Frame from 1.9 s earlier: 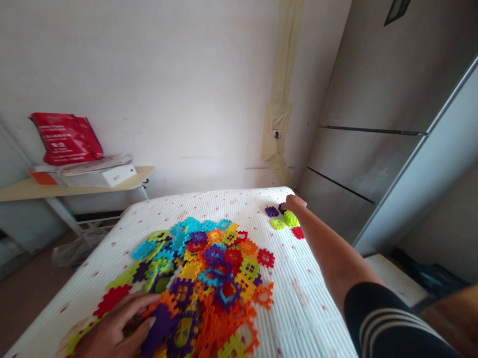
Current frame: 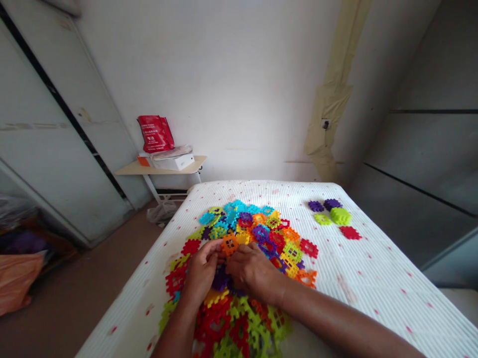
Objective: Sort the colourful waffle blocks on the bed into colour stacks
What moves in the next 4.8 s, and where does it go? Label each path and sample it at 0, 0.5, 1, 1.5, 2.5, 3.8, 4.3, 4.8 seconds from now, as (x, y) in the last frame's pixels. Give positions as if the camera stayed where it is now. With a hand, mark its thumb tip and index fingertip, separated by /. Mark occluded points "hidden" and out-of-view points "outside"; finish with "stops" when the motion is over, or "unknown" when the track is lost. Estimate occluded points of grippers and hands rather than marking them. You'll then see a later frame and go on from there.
solid purple waffle block: (220, 279) (300, 221) (303, 226) (315, 204) (329, 202) (334, 202) stops
solid purple waffle block: hidden hidden hidden hidden hidden (207, 234) (207, 231) (228, 229)
left hand: (220, 253)/(223, 242) (218, 250)/(220, 241) (219, 249)/(218, 241) (215, 247)/(215, 242) (215, 246)/(213, 241) (207, 242)/(209, 228) (210, 240)/(211, 227) (232, 239)/(232, 223)
right hand: (231, 275)/(232, 277) (304, 214)/(299, 216) (303, 222)/(309, 220) (312, 208)/(318, 202) (328, 203)/(336, 198) (301, 241)/(297, 241) stops

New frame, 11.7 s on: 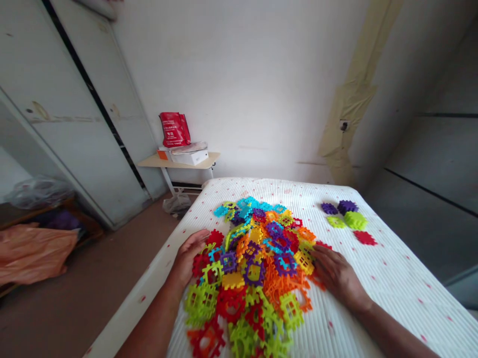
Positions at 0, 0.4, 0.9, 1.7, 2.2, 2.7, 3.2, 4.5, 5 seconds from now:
solid red waffle block: hidden hidden hidden hidden (244, 247) (273, 254) (273, 254) (280, 244) (373, 235)
pile of colourful waffle blocks: (252, 266) (252, 270) (252, 269) (251, 267) (254, 274) (263, 281) stops
left hand: (205, 242)/(207, 232) (216, 242)/(215, 232) (216, 244)/(218, 233) (228, 244)/(231, 232) (235, 247)/(240, 232) (255, 248)/(263, 237) (237, 228)/(242, 221) (215, 246)/(216, 241) (217, 244)/(217, 241)
right hand: (317, 264)/(311, 254) (319, 260)/(313, 253) (320, 260)/(313, 255) (320, 258)/(313, 257) (319, 259)/(312, 257) (319, 259)/(313, 258) (322, 258)/(315, 258) (278, 249)/(282, 232) (368, 238)/(379, 235)

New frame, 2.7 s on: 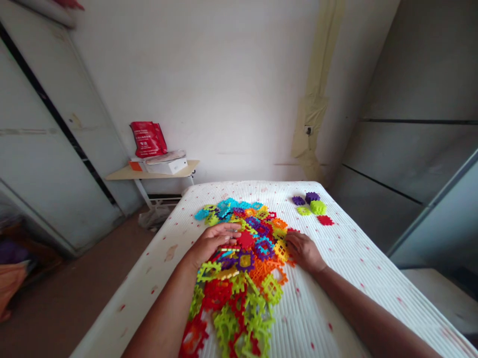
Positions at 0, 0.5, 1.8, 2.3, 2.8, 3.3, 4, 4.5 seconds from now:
solid red waffle block: (246, 240) (246, 240) (252, 231) (329, 217) (328, 218) (323, 220) stops
left hand: (231, 238)/(238, 229) (213, 223)/(218, 216) (196, 246)/(198, 242) (197, 244)/(198, 242) (197, 244)/(198, 242) (197, 248)/(196, 248) (205, 269)/(199, 261) (198, 251)/(196, 252)
right hand: (288, 242)/(284, 243) (290, 241)/(285, 243) (252, 237)/(255, 223) (326, 220)/(334, 217) (323, 220)/(329, 220) (320, 220)/(330, 218) (327, 217)/(336, 215) (332, 216)/(335, 213)

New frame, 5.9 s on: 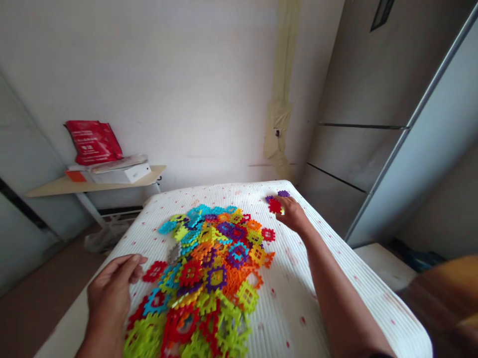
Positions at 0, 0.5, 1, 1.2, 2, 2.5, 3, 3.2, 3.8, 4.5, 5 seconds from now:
solid red waffle block: (275, 206) (284, 225) (302, 207) (301, 211) (296, 214) stops
solid lime green waffle block: hidden hidden hidden hidden hidden hidden (174, 250) (181, 234) (206, 235) (212, 241) (214, 244)
left hand: (143, 256)/(138, 257) (143, 257)/(136, 258) (144, 258)/(138, 258) (145, 258)/(138, 258) (145, 258)/(140, 258) (154, 259)/(153, 259) (173, 233)/(168, 229) (179, 230)/(176, 230) (192, 243)/(194, 238) (201, 252)/(206, 248) (202, 250)/(201, 240)
right hand: (279, 215)/(272, 199) (289, 224)/(283, 215) (297, 213)/(301, 208) (298, 214)/(302, 208) (294, 218)/(296, 213) (292, 213)/(296, 207) (291, 212)/(292, 208) (292, 212)/(292, 209) (278, 212)/(277, 212) (209, 259)/(209, 234) (221, 254)/(206, 236)

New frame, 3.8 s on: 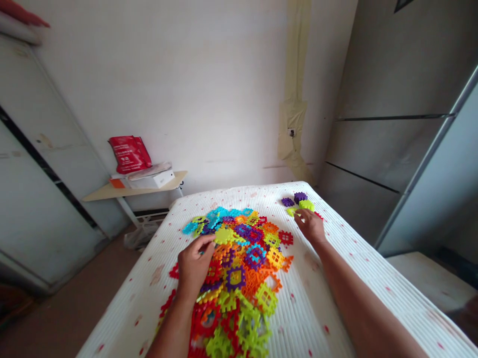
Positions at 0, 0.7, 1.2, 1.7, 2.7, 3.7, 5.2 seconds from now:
solid lime green waffle block: (225, 236) (231, 241) (233, 245) (227, 248) (304, 203) (299, 202) (305, 203)
left hand: (212, 243)/(214, 238) (220, 251)/(225, 248) (221, 250)/(221, 241) (219, 248)/(215, 246) (202, 244)/(201, 244) (204, 246)/(205, 242) (200, 235)/(199, 236)
right hand: (295, 215)/(294, 215) (228, 259)/(228, 235) (239, 255)/(225, 237) (226, 263)/(227, 236) (305, 202)/(309, 199) (296, 202)/(300, 196) (285, 221)/(281, 220)

